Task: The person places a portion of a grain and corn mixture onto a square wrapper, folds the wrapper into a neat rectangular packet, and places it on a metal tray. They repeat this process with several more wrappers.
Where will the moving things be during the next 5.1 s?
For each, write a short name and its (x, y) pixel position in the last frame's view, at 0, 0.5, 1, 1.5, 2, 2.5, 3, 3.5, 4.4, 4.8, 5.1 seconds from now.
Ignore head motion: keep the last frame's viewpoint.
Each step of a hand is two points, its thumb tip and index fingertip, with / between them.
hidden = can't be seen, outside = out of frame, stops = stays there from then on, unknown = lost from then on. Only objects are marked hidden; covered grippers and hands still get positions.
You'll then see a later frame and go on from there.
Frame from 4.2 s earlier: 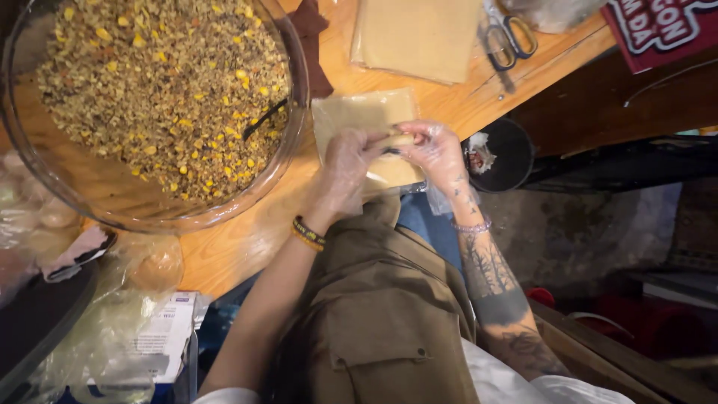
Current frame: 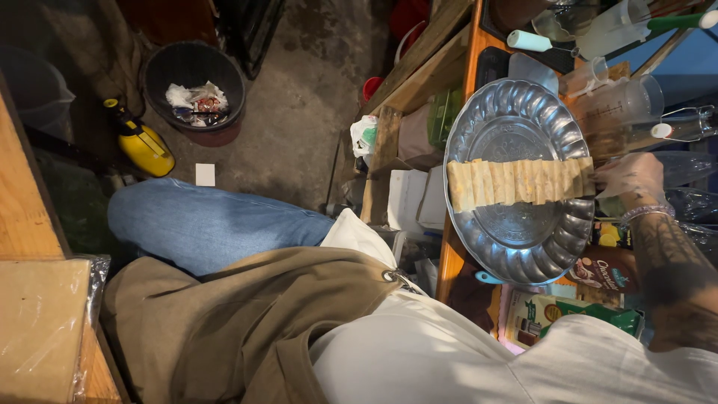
left hand: (1, 362)/outside (41, 324)/(32, 315) outside outside outside (25, 375)/outside (38, 378)/outside outside outside outside outside
right hand: (587, 178)/(602, 175) (635, 165)/(640, 165) unknown

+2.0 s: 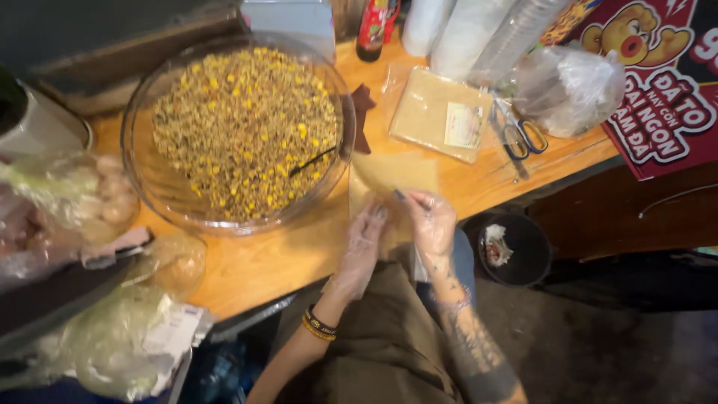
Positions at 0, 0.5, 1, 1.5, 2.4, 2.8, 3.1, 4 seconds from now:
loose stack of square yellow wrappers: (398, 180) (402, 195) (399, 197) (400, 194) (399, 203) stops
left hand: (383, 211)/(375, 190) (390, 234)/(380, 209) (386, 239)/(381, 214) (374, 230)/(375, 215) (360, 229)/(350, 244) (361, 228)/(352, 245) (358, 225)/(348, 238) (359, 222)/(369, 206)
right hand: (402, 197)/(403, 192) (386, 219)/(386, 218) (389, 213)/(388, 210) (389, 219)/(385, 215) (374, 219)/(371, 225) (372, 223)/(369, 223) (371, 228)/(367, 229) (369, 231)/(367, 231)

